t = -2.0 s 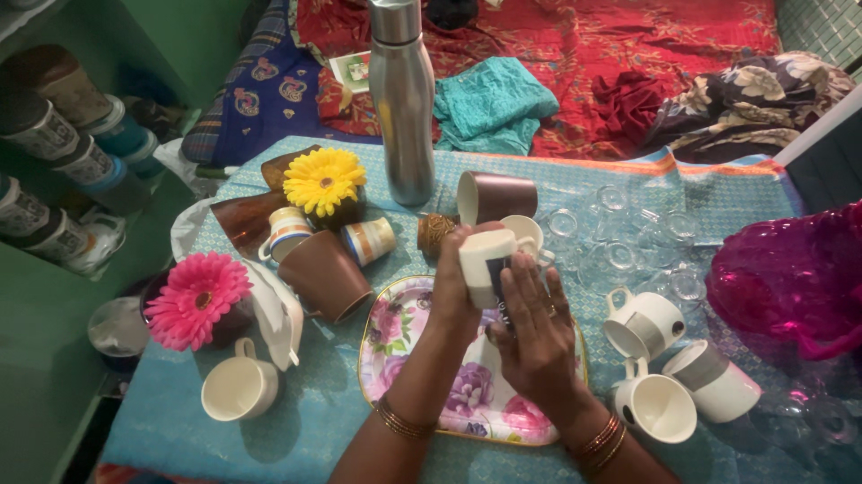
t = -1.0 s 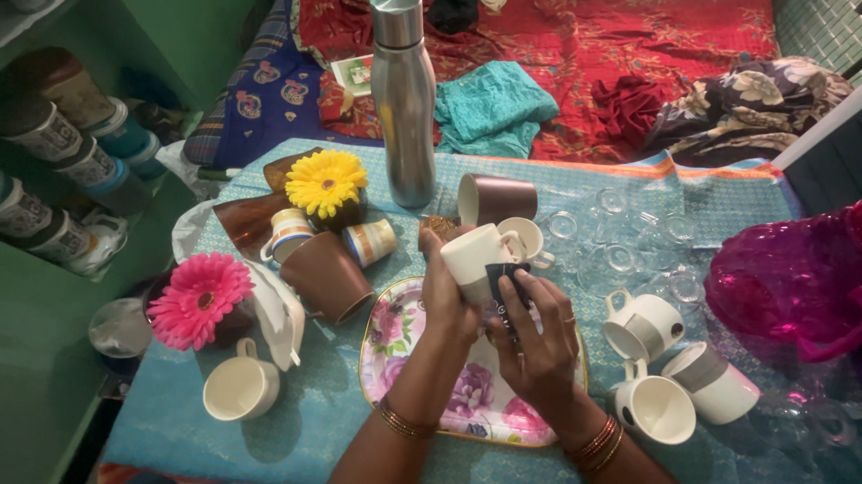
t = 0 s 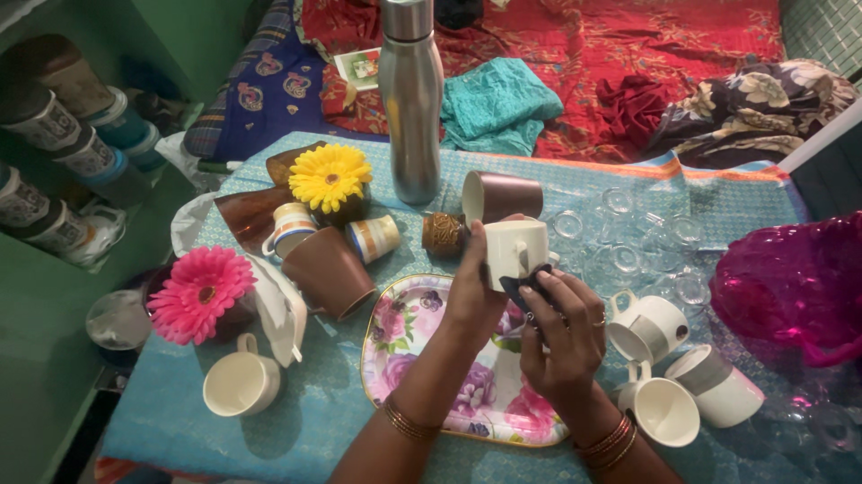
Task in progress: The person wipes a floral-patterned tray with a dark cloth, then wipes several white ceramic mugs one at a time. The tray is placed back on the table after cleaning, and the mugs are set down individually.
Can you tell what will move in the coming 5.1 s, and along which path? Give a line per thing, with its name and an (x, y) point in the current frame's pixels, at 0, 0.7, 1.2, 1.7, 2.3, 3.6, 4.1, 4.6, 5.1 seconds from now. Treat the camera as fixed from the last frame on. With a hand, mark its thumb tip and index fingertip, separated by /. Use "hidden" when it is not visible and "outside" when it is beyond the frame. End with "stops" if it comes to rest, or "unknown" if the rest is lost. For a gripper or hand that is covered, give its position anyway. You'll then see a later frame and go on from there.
white mug with grey band: (516, 254) (534, 279) (511, 264) (510, 263) (505, 274) (503, 267) (500, 262) (495, 271) (490, 262)
dark patterned cloth: (527, 288) (554, 293) (512, 289) (501, 277) (535, 284) (504, 283) (491, 285) (530, 276) (489, 289)
left hand: (470, 225)/(520, 219) (527, 248)/(549, 244) (476, 230)/(513, 234) (487, 244)/(512, 234) (482, 244)/(513, 234) (479, 244)/(512, 239) (473, 243)/(508, 237) (466, 239)/(504, 231) (463, 239)/(502, 234)
right hand: (533, 310)/(528, 287) (569, 302)/(560, 277) (493, 318)/(502, 293) (500, 315)/(505, 282) (546, 291)/(548, 254) (507, 312)/(510, 273) (501, 317)/(501, 280) (529, 295)/(540, 248) (500, 315)/(499, 274)

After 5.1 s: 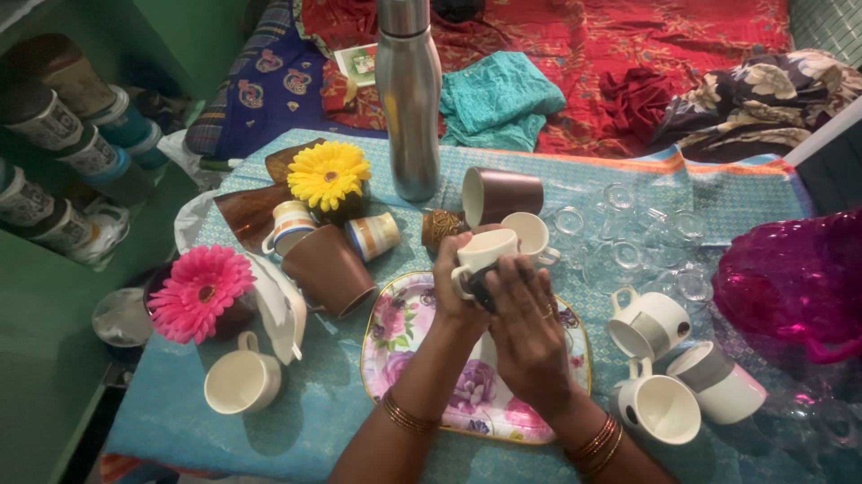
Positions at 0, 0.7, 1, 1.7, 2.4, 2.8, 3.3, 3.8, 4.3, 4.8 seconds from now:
white mug with grey band: (489, 258) (499, 263) (492, 265) (546, 247) (542, 277) (523, 258) (527, 269) (523, 262) (511, 243) (504, 237)
dark patterned cloth: (486, 285) (493, 286) (529, 270) (583, 277) (578, 253) (536, 275) (566, 267) (561, 254) (534, 266) (514, 274)
left hand: (461, 235)/(500, 229) (477, 239)/(508, 237) (461, 232)/(500, 229) (485, 223)/(511, 218) (548, 264)/(548, 240) (533, 253)/(531, 233) (535, 253)/(538, 237) (499, 234)/(530, 238) (482, 227)/(516, 221) (464, 217)/(505, 214)
right hand: (497, 311)/(496, 271) (498, 304)/(510, 260) (525, 286)/(528, 252) (535, 280)/(569, 247) (590, 278)/(562, 282) (537, 296)/(560, 247) (562, 284)/(580, 253) (558, 284)/(560, 248) (530, 296)/(536, 264) (516, 297)/(521, 264)

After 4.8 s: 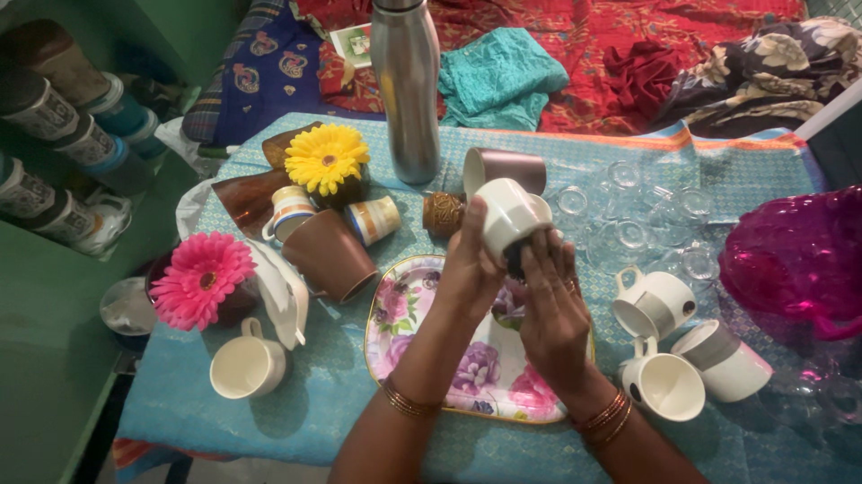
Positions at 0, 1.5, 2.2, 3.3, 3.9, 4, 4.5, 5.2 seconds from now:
white mug with grey band: (509, 218) (392, 210) (399, 210) (535, 238) (516, 221) stops
white mug with grey band: (540, 211) (540, 211) (522, 226) (579, 219) (563, 222) (554, 228) (528, 243) (546, 256)
dark patterned cloth: (520, 255) (494, 291) hidden (543, 284) (543, 286) (548, 289) (600, 284) (583, 251)
left hand: (467, 198)/(509, 195) (433, 208)/(377, 176) (444, 205)/(385, 174) (545, 259)/(519, 195) (505, 219)/(505, 198) (512, 220)/(511, 198) (540, 234)/(529, 215) (537, 231)/(539, 227)
right hand: (522, 279)/(527, 245) (516, 291)/(497, 269) (522, 262)/(532, 238) (569, 253)/(573, 238) (561, 255)/(565, 243) (557, 259)/(559, 248) (593, 283)/(631, 279) (581, 257)/(584, 248)

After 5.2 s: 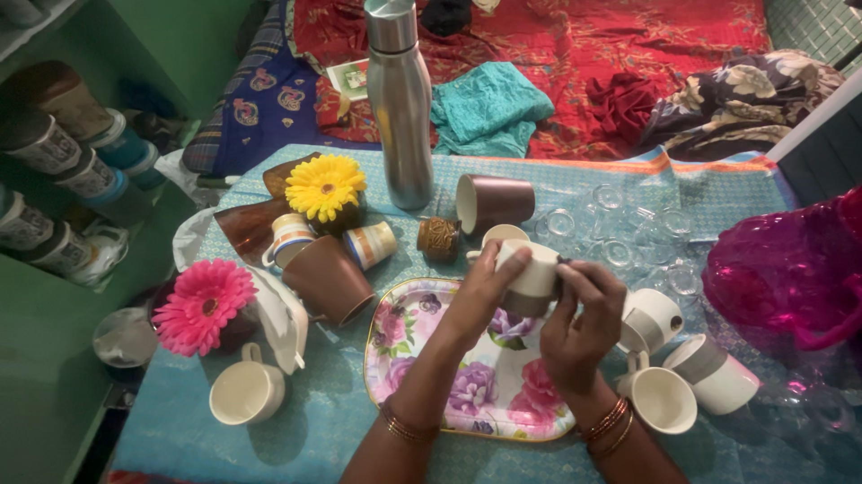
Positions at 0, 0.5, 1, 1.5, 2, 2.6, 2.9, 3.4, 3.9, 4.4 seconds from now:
white mug with grey band: (528, 276) (507, 254) (518, 262) (519, 265) (513, 253) (523, 274) (510, 259) (501, 262) (492, 257) (497, 267)
dark patterned cloth: (564, 270) (536, 280) (546, 296) (558, 292) (513, 276) (568, 287) (536, 256) (529, 271) (511, 254) (507, 258)
left hand: (521, 252)/(524, 248) (511, 247)/(507, 227) (509, 247)/(516, 232) (511, 254)/(517, 235) (502, 252)/(509, 230) (509, 260)/(524, 242) (496, 245)/(506, 223) (478, 232)/(508, 229) (464, 229)/(493, 226) (474, 233)/(507, 237)
right hand: (563, 276)/(565, 268) (506, 307)/(507, 294) (540, 288)/(545, 262) (546, 279)/(549, 264) (524, 309)/(511, 282) (558, 274)/(558, 247) (514, 300)/(534, 261) (503, 298)/(531, 253) (491, 308)/(508, 262) (470, 329)/(490, 273)

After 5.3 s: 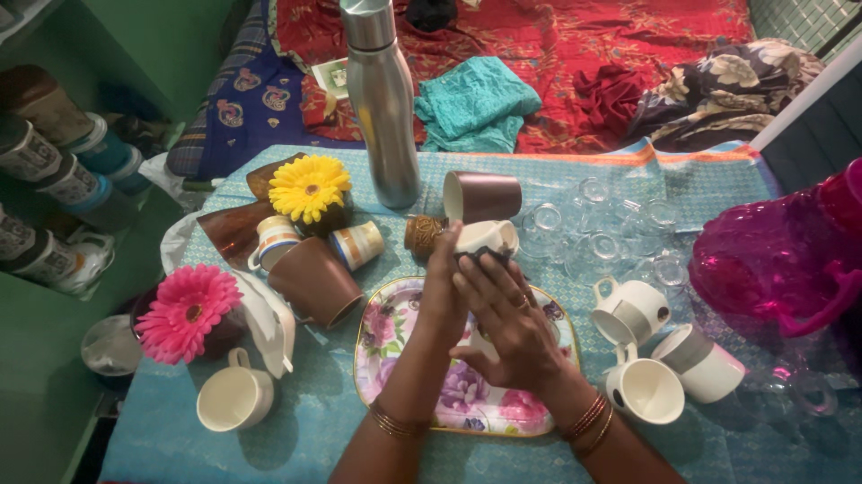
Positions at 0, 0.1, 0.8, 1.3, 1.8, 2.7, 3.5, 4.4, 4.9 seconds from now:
white mug with grey band: (485, 243) (493, 248) (483, 237) (473, 247) (485, 243) (481, 253) (482, 245) (498, 259) (501, 268)
dark patterned cloth: (489, 257) (494, 259) (500, 259) (511, 239) (508, 258) (513, 252) (522, 251) (526, 275) (528, 289)
left hand: (451, 225)/(487, 228) (463, 230)/(495, 234) (440, 223)/(482, 219) (424, 222)/(475, 214) (438, 227)/(483, 224) (437, 225)/(484, 222) (487, 245)/(490, 218) (473, 233)/(505, 237) (476, 234)/(507, 248)
right hand: (450, 348)/(464, 276) (457, 335)/(468, 273) (447, 347)/(466, 270) (457, 330)/(500, 249) (450, 342)/(476, 266) (454, 335)/(479, 268) (517, 296)/(503, 273) (530, 284)/(520, 267) (546, 285)/(535, 271)

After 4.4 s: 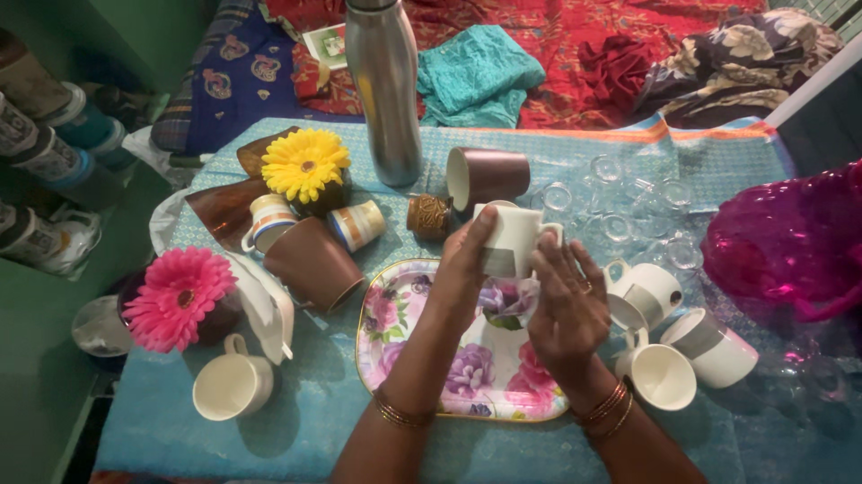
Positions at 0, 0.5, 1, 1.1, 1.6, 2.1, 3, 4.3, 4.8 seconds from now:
white mug with grey band: (509, 242) (511, 251) (503, 254) (495, 250) (514, 253) (515, 248) (526, 241) (512, 197) (598, 147)
dark patterned cloth: (541, 259) (543, 273) (527, 276) (519, 285) (545, 251) (547, 231) (563, 228) (523, 291) (529, 306)
left hand: (484, 214)/(516, 219) (486, 215)/(518, 230) (479, 211)/(511, 226) (468, 208)/(501, 217) (481, 219)/(524, 231) (479, 225)/(512, 206) (525, 232)/(519, 223) (535, 226)/(499, 186) (625, 179)/(585, 126)
right hand: (545, 269)/(535, 251) (561, 270)/(552, 255) (519, 283)/(528, 264) (522, 298)/(516, 271) (553, 282)/(547, 235) (497, 275)/(562, 218) (505, 269)/(573, 211) (513, 284)/(526, 276) (521, 307)/(530, 297)

